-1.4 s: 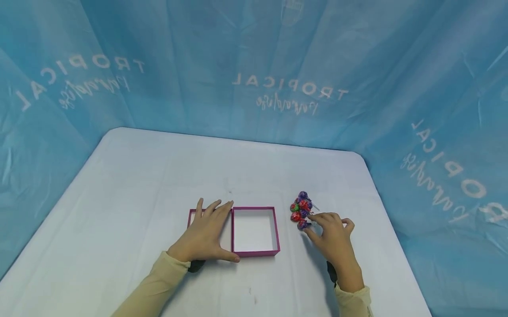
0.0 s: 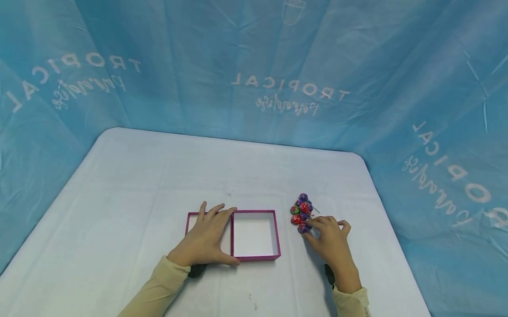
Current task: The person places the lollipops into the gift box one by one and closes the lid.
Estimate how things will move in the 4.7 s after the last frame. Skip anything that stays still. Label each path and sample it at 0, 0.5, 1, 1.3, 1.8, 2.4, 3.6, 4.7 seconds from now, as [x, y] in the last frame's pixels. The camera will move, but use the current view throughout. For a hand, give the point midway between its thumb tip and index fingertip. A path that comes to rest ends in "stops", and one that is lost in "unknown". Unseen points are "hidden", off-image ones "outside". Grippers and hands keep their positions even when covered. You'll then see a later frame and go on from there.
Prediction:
purple lollipop: [302, 229] [302, 229] [302, 228] [300, 229] [298, 225] [295, 222] [264, 225] [240, 243]
right hand: [305, 230] [305, 230] [304, 231] [302, 230] [300, 227] [296, 224] [265, 228] [241, 244]

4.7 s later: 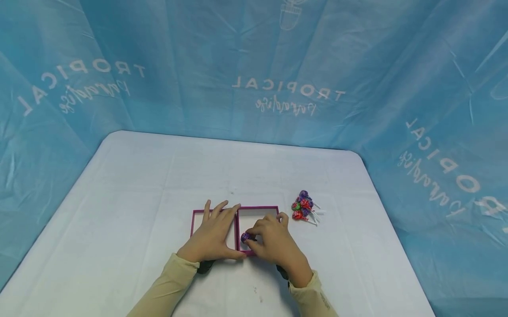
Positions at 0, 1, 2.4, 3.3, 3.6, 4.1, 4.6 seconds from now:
right hand: [246, 240] [243, 241] [265, 221] [297, 211] [298, 213] [301, 212] [302, 215]

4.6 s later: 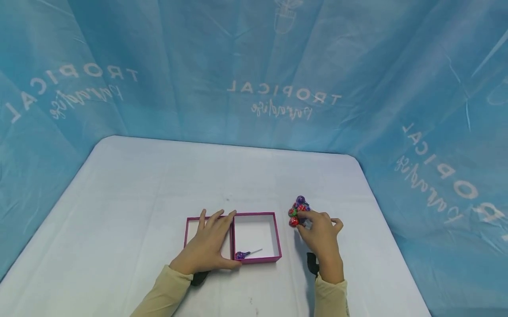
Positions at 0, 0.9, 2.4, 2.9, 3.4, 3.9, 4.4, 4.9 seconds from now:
red lollipop: [294, 222] [294, 222] [291, 224] [291, 224] [291, 223] [285, 219] [278, 217] [259, 222]
right hand: [299, 221] [297, 223] [293, 225] [291, 225] [291, 224] [284, 219] [277, 218] [257, 223]

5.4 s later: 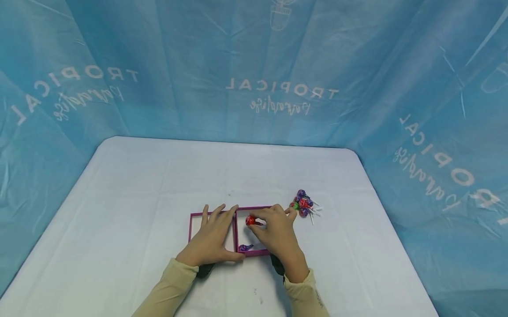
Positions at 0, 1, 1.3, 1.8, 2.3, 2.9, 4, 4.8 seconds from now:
red lollipop: [251, 221] [244, 232] [243, 233] [242, 234] stops
right hand: [250, 220] [243, 233] [241, 234] [241, 236] [242, 237] [242, 238] [243, 236] [248, 223]

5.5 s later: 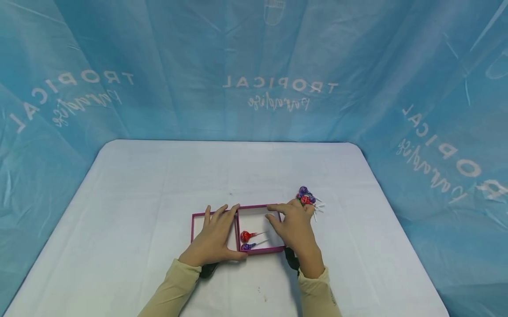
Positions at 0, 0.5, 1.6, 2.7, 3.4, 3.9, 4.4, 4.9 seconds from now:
red lollipop: [306, 201] [306, 201] [306, 201] [306, 200] [305, 200] [305, 199] [301, 198] [286, 200]
right hand: [267, 213] [286, 207] [302, 201] [307, 200] [307, 200] [307, 199] [302, 198] [287, 201]

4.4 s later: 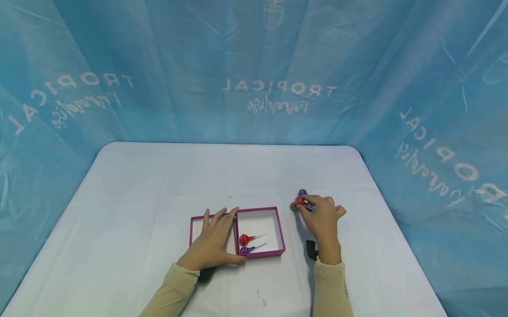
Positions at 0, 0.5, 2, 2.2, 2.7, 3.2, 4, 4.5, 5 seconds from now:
red lollipop: [300, 201] [285, 203] [252, 223] [249, 225] [246, 227] stops
right hand: [301, 201] [285, 204] [251, 224] [249, 225] [247, 229] stops

